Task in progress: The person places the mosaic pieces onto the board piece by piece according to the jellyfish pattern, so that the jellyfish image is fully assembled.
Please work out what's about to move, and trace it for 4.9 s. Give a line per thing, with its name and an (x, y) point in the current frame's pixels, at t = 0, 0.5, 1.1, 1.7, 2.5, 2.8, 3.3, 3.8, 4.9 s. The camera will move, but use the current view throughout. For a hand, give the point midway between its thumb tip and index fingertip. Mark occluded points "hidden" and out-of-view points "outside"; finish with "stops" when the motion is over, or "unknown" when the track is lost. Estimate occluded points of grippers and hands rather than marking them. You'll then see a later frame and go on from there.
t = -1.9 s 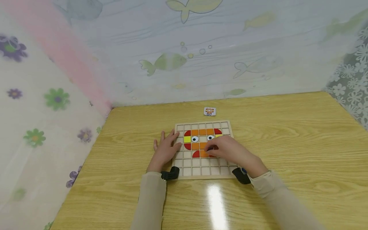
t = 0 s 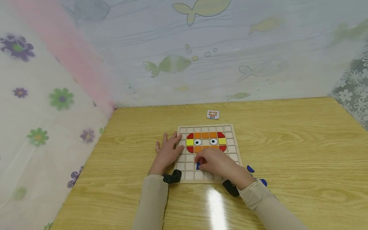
blue half-circle mosaic piece: (250, 169) (250, 169) (250, 169) (250, 169) (249, 164) (242, 162) (232, 158) (221, 155) (197, 175)
right hand: (195, 165) (209, 159) (236, 161) (243, 168) (243, 164) (244, 163) (243, 157) (219, 158) (194, 172)

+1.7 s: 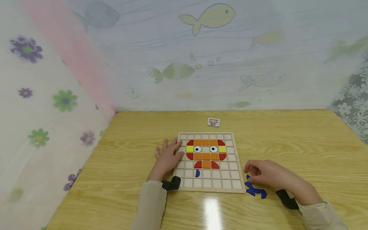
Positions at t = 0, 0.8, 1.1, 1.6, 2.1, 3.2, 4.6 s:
blue half-circle mosaic piece: (248, 177) (250, 172) (243, 170) (232, 166) (222, 162) (197, 182) (197, 181)
right hand: (243, 177) (244, 173) (245, 171) (244, 165) (219, 165) (195, 178) (219, 166)

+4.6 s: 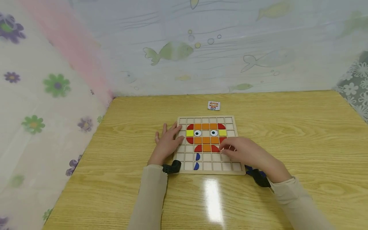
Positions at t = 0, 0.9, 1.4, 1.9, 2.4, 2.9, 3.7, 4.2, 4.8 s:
blue half-circle mosaic piece: (248, 167) (248, 166) (250, 158) (251, 158) (250, 154) (248, 149) (237, 143) (224, 145) (211, 152)
right hand: (219, 152) (243, 164) (247, 160) (248, 160) (247, 156) (245, 151) (234, 144) (220, 147) (208, 151)

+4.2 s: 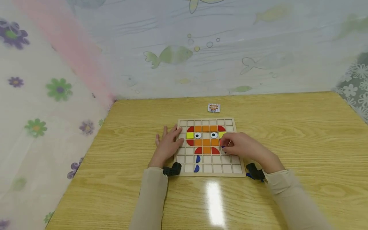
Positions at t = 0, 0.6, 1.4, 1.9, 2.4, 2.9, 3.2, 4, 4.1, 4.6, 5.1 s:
blue half-circle mosaic piece: (224, 147) (211, 154) (208, 158) stops
right hand: (220, 149) (208, 153) (205, 157) (205, 158) (205, 159) (205, 157) (212, 154) (234, 150) (237, 152) (245, 161) (249, 173)

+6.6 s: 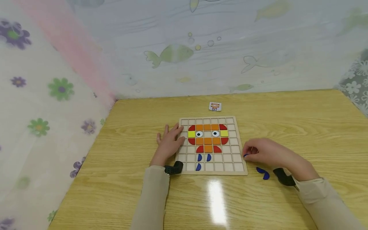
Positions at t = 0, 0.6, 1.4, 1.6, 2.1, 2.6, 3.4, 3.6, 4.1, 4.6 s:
blue half-circle mosaic piece: (246, 155) (227, 155) (210, 164) stops
right hand: (242, 157) (224, 157) (207, 161) (207, 163) (206, 164) (206, 163) (207, 162) (210, 159) (228, 154) (248, 160)

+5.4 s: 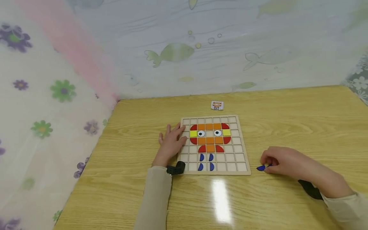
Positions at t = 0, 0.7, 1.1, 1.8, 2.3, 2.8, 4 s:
blue half-circle mosaic piece: (269, 166) (259, 161) (255, 156) (231, 155) (221, 157) stops
right hand: (261, 167) (256, 162) (251, 156) (227, 154) (217, 155) stops

